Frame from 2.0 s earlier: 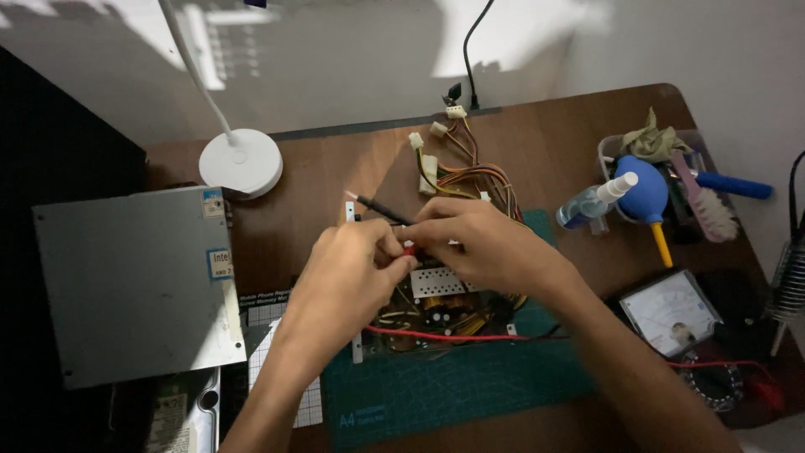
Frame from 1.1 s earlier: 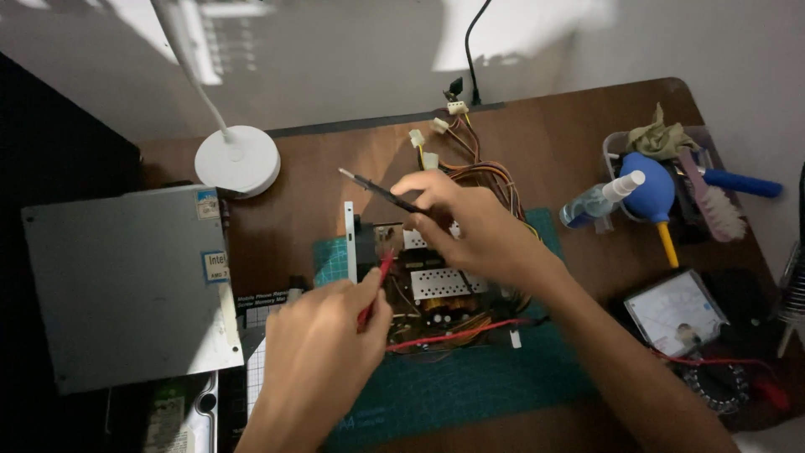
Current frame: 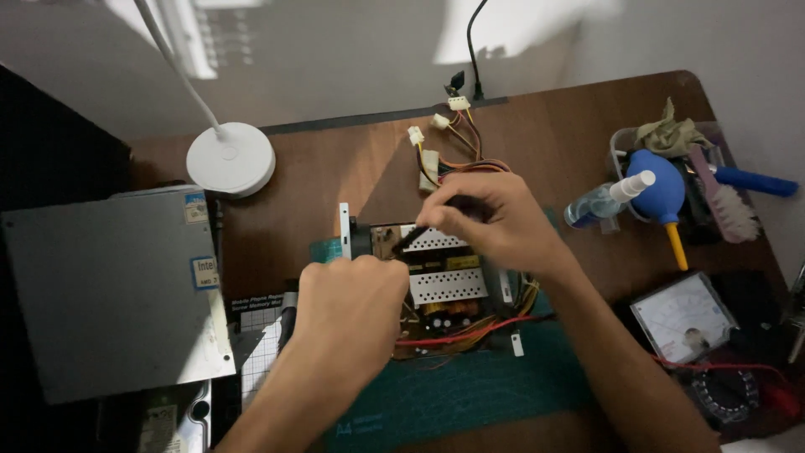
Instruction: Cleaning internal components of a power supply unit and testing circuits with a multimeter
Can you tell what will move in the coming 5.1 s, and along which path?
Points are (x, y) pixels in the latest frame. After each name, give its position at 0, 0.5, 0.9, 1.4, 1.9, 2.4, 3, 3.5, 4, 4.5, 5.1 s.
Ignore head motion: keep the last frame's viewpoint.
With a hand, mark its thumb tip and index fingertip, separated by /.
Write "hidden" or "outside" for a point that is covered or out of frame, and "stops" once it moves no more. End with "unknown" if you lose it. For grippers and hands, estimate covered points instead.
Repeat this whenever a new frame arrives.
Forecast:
black multimeter probe: (415, 235) (406, 245) (410, 244) (422, 240) (393, 256) (415, 243) (418, 244) (419, 259) (425, 245) stops
left hand: (373, 313)/(384, 306) (372, 297)/(381, 306) (370, 297)/(381, 308) (368, 298)/(377, 307) (381, 302)/(376, 317) (367, 318)/(373, 315) (348, 310)/(373, 312) (347, 310)/(389, 312) (372, 333)/(369, 324) (358, 313)/(370, 343) (361, 313)/(370, 334)
right hand: (426, 215)/(420, 223) (397, 260)/(382, 252) (400, 258)/(390, 255) (399, 256)/(394, 252) (401, 245)/(388, 232) (395, 254)/(392, 255) (400, 270)/(391, 260) (405, 295)/(390, 279) (402, 274)/(392, 261) (402, 268)/(396, 266) (404, 268)/(400, 264)

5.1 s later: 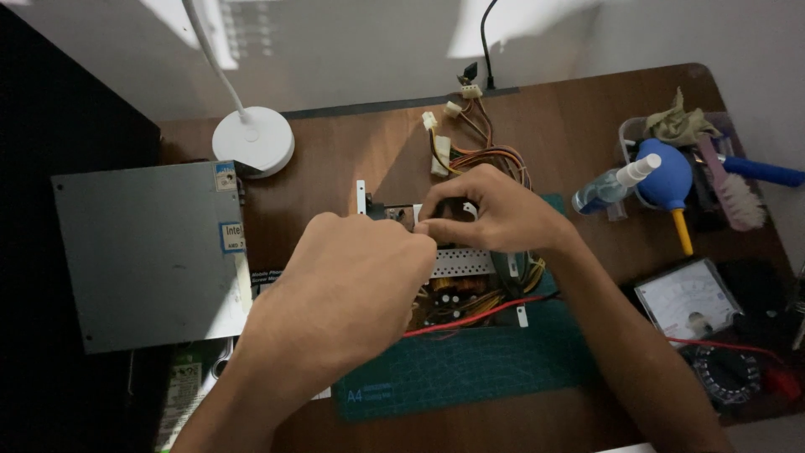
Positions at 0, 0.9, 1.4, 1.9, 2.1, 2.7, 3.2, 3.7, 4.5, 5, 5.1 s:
black multimeter probe: (440, 211) (446, 184) (445, 185) (440, 194) (440, 189) (442, 187) (440, 191) (443, 197) (447, 208) (444, 188) (444, 184)
red multimeter probe: hidden hidden hidden hidden hidden hidden hidden hidden (459, 194) (443, 143) (447, 140)
left hand: (377, 275)/(385, 294) (370, 245)/(386, 269) (363, 234)/(401, 234) (380, 250)/(414, 223) (382, 252)/(401, 233) (384, 252)/(394, 251) (392, 233)/(402, 201) (407, 194)/(409, 165) (436, 118)/(421, 138) (457, 193)/(434, 185) (457, 189)/(438, 185)
right hand: (418, 235)/(414, 234) (416, 197)/(419, 203) (415, 194)/(428, 204) (407, 206)/(419, 215) (410, 206)/(416, 214) (411, 203)/(413, 205) (451, 183)/(455, 177) (456, 185)/(456, 169) (443, 167)/(455, 198) (458, 160)/(441, 163) (465, 162)/(447, 163)

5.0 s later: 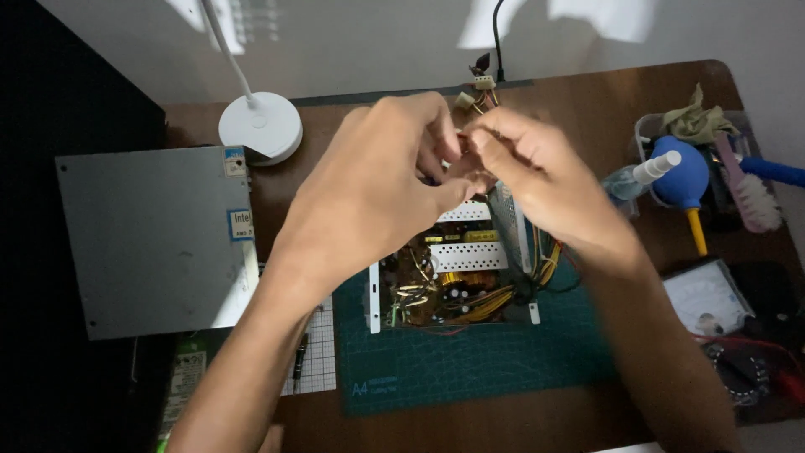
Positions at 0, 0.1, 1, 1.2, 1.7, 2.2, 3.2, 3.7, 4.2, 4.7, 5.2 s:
black multimeter probe: (460, 181) (460, 177) (458, 128) (401, 98) (399, 194) (408, 206) (401, 227) (411, 235) (414, 231) (415, 232) (416, 224)
red multimeter probe: (460, 135) (465, 132) (493, 136) (480, 130) (492, 154) (484, 175) (469, 202) (478, 210) (475, 204) (475, 207) (464, 209)
left hand: (474, 186)/(452, 178) (475, 182)/(457, 178) (458, 115)/(474, 123) (411, 89)/(424, 118) (407, 192)/(416, 168) (413, 205)/(426, 180) (415, 229)/(425, 200) (421, 228)/(404, 239) (422, 220)/(408, 234) (425, 221)/(411, 232) (426, 211)/(418, 214)
right hand: (474, 153)/(455, 156) (481, 156)/(462, 156) (500, 149)/(487, 105) (502, 142)/(478, 111) (480, 172)/(465, 150) (481, 184)/(484, 179) (453, 220)/(447, 213) (473, 219)/(477, 210) (467, 210)/(482, 203) (467, 216)/(479, 209) (448, 221)/(480, 210)

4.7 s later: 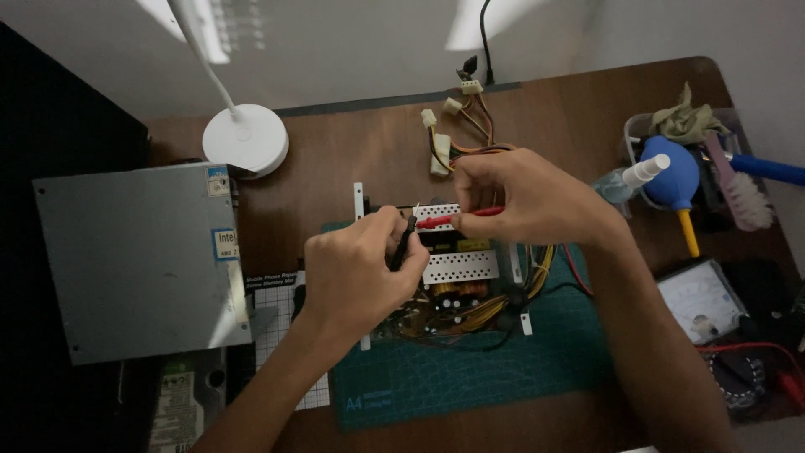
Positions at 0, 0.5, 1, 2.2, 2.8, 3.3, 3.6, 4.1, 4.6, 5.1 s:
black multimeter probe: (402, 244) (403, 236) (401, 234) (418, 208) (421, 185) (421, 186) (440, 191) (436, 210) (438, 201) (432, 195)
red multimeter probe: (463, 216) (453, 218) (454, 219) (467, 227) (439, 232) (442, 216) (467, 192) (481, 193) (488, 185) (488, 191)
open power supply unit with wires: (444, 269) (444, 269) (444, 269) (444, 269) (444, 269) (458, 273) (463, 260) (466, 261) (467, 263) (467, 268)
left hand: (412, 233)/(398, 244) (412, 223)/(405, 226) (412, 227)/(409, 215) (428, 206)/(422, 191) (421, 192)/(421, 177) (422, 196)/(416, 181) (439, 204)/(437, 184) (446, 219)/(446, 195) (445, 213)/(438, 194) (430, 203)/(425, 191)
right hand: (455, 225)/(467, 219) (437, 231)/(469, 219) (446, 234)/(456, 218) (442, 249)/(476, 245) (424, 232)/(436, 238) (424, 232)/(434, 231) (432, 205)/(451, 204) (487, 186)/(518, 188) (496, 186)/(532, 202) (499, 191)/(536, 209)

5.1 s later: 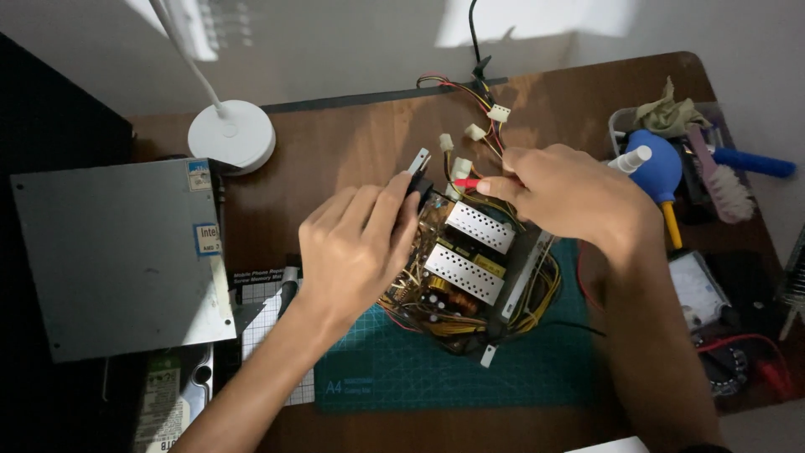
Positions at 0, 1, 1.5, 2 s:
black multimeter probe: (414, 186) (385, 205) (377, 175) hidden
red multimeter probe: (473, 184) (461, 195) (460, 200) (465, 193)
left hand: (412, 195)/(406, 182) (394, 193)/(391, 178) (385, 169)/(379, 152) (392, 202)/(390, 198)
right hand: (483, 183)/(521, 201) (472, 196)/(489, 216) (471, 200)/(496, 221) (485, 190)/(507, 210)

